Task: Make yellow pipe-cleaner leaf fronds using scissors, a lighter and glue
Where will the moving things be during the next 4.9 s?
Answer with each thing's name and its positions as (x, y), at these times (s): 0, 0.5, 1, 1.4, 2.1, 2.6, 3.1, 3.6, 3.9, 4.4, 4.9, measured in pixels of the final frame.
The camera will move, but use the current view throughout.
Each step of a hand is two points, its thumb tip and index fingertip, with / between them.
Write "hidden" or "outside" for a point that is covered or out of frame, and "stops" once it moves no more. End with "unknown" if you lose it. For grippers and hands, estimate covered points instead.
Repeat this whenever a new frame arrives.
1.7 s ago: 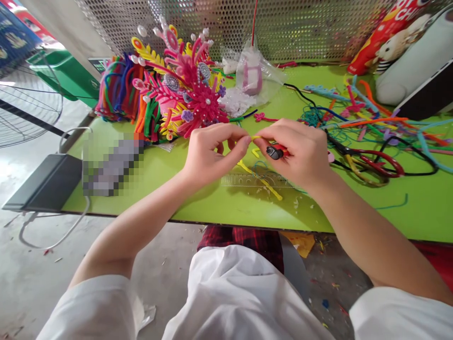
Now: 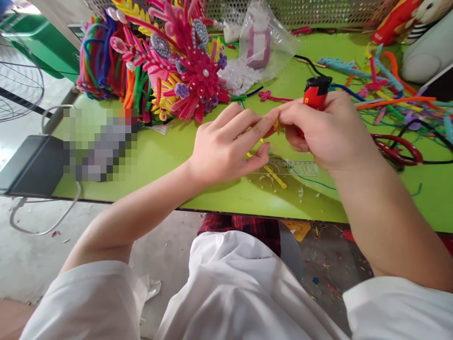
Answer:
red lighter: (314, 99) (295, 111) (281, 135) (293, 130) (287, 140) (304, 136) (298, 111) (283, 123) (291, 117) (306, 97) (315, 95)
short yellow pipe-cleaner piece: (277, 124) (266, 121) (262, 117) (262, 115) (263, 118) (273, 104) (273, 106) (258, 126) (257, 132) (237, 126) hidden
left hand: (261, 138)/(280, 121) (259, 122)/(262, 128) (265, 114)/(261, 120) (255, 115)/(261, 119) (255, 123)/(267, 125) (264, 141)/(286, 122) (259, 123)/(275, 106) (260, 121)/(257, 122) (265, 124)/(251, 129) (239, 115)/(235, 113) (263, 123)/(263, 126)
right hand: (272, 113)/(279, 131) (255, 122)/(262, 139) (269, 121)/(263, 128) (275, 118)/(263, 123) (276, 122)/(266, 127) (277, 108)/(275, 126) (274, 102)/(262, 111) (261, 126)/(260, 102) (261, 122)/(257, 110) (308, 104)/(308, 105) (272, 101)/(280, 103)

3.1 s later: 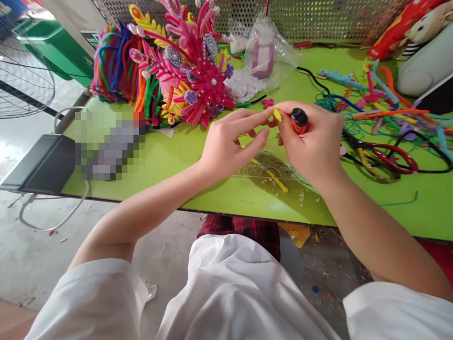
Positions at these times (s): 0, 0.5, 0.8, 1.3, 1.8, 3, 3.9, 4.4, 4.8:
red lighter: (299, 121) (286, 131) (294, 126) (307, 106) (315, 107) (297, 128) (293, 131) (289, 130) (287, 134)
short yellow pipe-cleaner piece: (277, 115) (261, 132) (261, 138) (241, 132) hidden hidden hidden hidden hidden
short yellow pipe-cleaner piece: hidden hidden hidden hidden (278, 112) (274, 120) (270, 123) (268, 125) (266, 127)
left hand: (264, 131)/(278, 116) (264, 129)/(261, 129) (270, 132)/(256, 136) (243, 122)/(239, 119) (267, 131)/(267, 133) (256, 132)/(252, 138) (253, 135)/(250, 141) stops
right hand: (277, 112)/(266, 119) (265, 133)/(264, 111) (265, 130)/(261, 119) (309, 114)/(308, 114) (276, 112)/(283, 113) (295, 108)/(295, 143) (291, 107)/(295, 145) (288, 114)/(294, 146) (283, 110)/(290, 149)

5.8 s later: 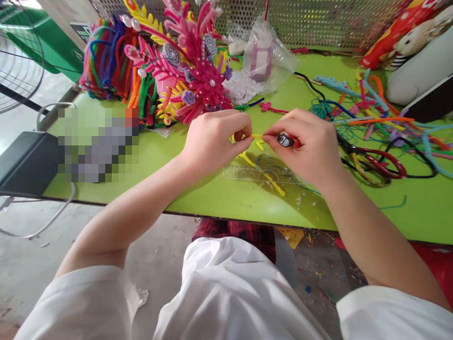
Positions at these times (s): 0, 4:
red lighter: (289, 141) (278, 148)
left hand: (245, 137)/(243, 142) (258, 141)/(246, 134)
right hand: (267, 140)/(265, 142) (273, 125)/(278, 159)

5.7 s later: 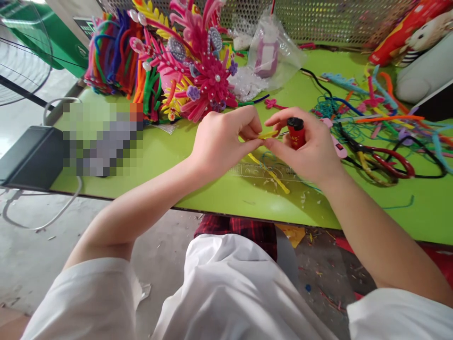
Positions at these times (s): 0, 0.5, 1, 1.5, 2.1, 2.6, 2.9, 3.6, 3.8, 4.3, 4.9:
red lighter: (296, 133) (307, 133) (299, 137) (297, 136) (297, 138) (299, 136) (311, 135) (299, 144) (300, 144) (303, 144) (323, 118)
short yellow pipe-cleaner piece: (266, 136) (277, 128) (279, 117) (281, 120) (279, 122) (278, 120) (279, 125) (278, 127) (280, 126) (287, 124) (282, 133)
left hand: (258, 141)/(257, 136) (262, 128)/(267, 130) (264, 122)/(262, 127) (266, 125)/(262, 131) (265, 122)/(260, 131) (264, 123)/(261, 131) (265, 125)/(263, 132) (267, 138)/(280, 127) (266, 140)/(282, 126) (271, 153)/(301, 122) (271, 149)/(289, 133)
right hand: (264, 137)/(268, 132) (278, 131)/(282, 136) (292, 117)/(292, 148) (291, 117)/(290, 146) (289, 116)/(290, 149) (300, 103)/(288, 142) (277, 132)/(282, 123) (281, 132)/(277, 134) (283, 130)/(281, 136) (290, 125)/(289, 139) (282, 127)/(289, 134)

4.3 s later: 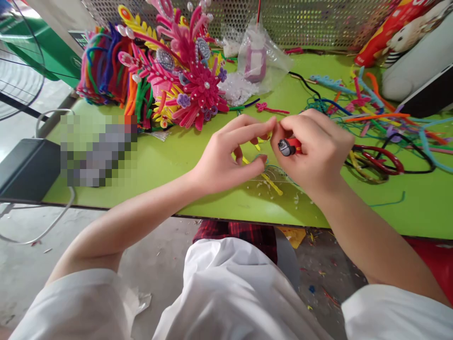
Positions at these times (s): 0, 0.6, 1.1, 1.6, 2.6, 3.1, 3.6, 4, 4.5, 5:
red lighter: (290, 146) (308, 121) (305, 121) (289, 130) (284, 143) (285, 153) (284, 158) (298, 148) (297, 137) (300, 131)
short yellow pipe-cleaner piece: (273, 127) (270, 136) (272, 140) (264, 144) (263, 138) (263, 134) (265, 134) (274, 122) (265, 137) (264, 142)
left hand: (259, 156)/(285, 126) (261, 152)/(277, 135) (258, 157)/(282, 133) (260, 144)/(266, 141) (253, 141)/(264, 137) (253, 138)/(265, 142) (256, 153)/(264, 147) (262, 163)/(286, 138) (264, 135)/(261, 135) (264, 147)/(258, 145)
right hand: (276, 129)/(277, 142) (270, 130)/(278, 136) (267, 134)/(278, 139) (260, 142)/(265, 149) (269, 142)/(264, 142) (270, 141)/(263, 135) (278, 136)/(267, 142) (280, 126)/(272, 135) (273, 136)/(259, 120) (260, 141)/(257, 135)

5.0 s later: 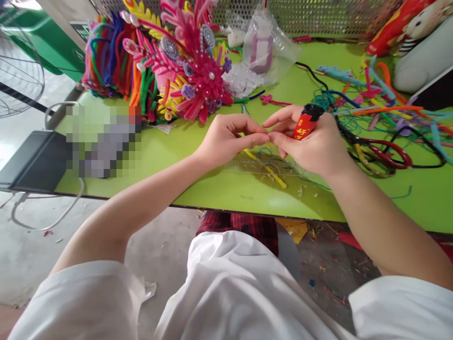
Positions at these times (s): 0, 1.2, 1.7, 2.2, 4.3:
red lighter: (306, 123) (286, 82) stops
short yellow pipe-cleaner piece: (269, 135) (255, 128) (260, 140) (261, 140) (247, 140)
pink hot glue gun: hidden (341, 103) (338, 127) hidden (318, 131)
left hand: (269, 140)/(263, 139) (262, 133)/(254, 129) (260, 146)/(261, 141) (261, 141)/(259, 142) (247, 139)/(249, 142)
right hand: (265, 134)/(262, 128) (317, 124)/(320, 126) (319, 139)/(332, 129) unknown

